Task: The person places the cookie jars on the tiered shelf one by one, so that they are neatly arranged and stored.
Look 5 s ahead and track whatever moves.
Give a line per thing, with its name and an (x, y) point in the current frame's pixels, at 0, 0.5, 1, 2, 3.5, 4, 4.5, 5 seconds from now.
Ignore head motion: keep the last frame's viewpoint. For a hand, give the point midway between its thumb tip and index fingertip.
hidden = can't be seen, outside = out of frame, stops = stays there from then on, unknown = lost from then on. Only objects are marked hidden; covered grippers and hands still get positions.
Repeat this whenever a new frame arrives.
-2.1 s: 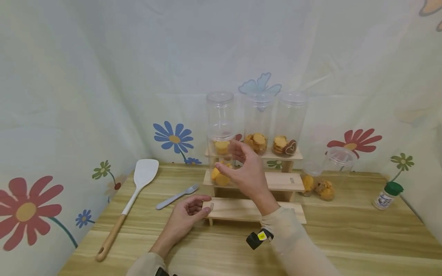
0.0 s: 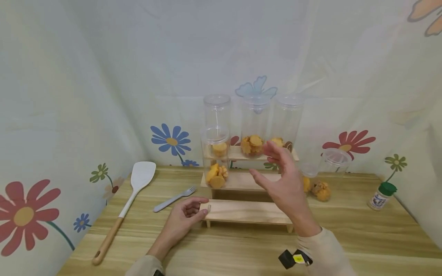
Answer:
clear jar of chocolate chip cookies: (329, 175) (329, 175) (329, 175) (329, 175) (342, 167) (349, 158) (337, 151) (301, 156)
right hand: (253, 157) (303, 151) (341, 150) (326, 172) (333, 167) (342, 155) (325, 153) (291, 156)

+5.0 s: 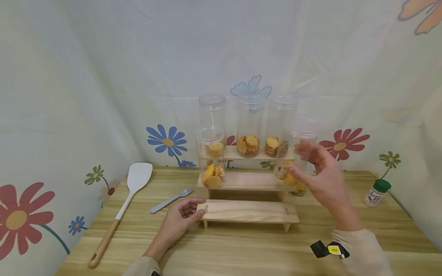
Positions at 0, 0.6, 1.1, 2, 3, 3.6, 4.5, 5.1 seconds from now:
clear jar of chocolate chip cookies: (296, 154) (259, 154) (251, 158) stops
right hand: (287, 154) (253, 156) (245, 160) (245, 161) (269, 157) (314, 146) (297, 172) (295, 178)

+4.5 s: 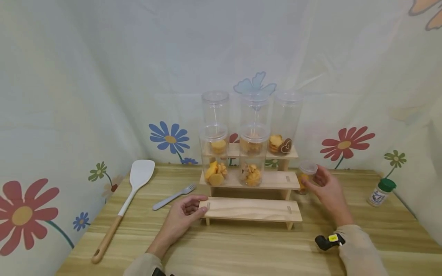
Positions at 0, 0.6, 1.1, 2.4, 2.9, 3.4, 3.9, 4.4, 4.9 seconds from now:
small clear jar of orange cookies: (305, 177) (305, 177) (307, 171) (312, 151) (296, 157) (288, 163) (285, 165) stops
right hand: (300, 171) (298, 176) (301, 171) (303, 155) (289, 161) (281, 165) stops

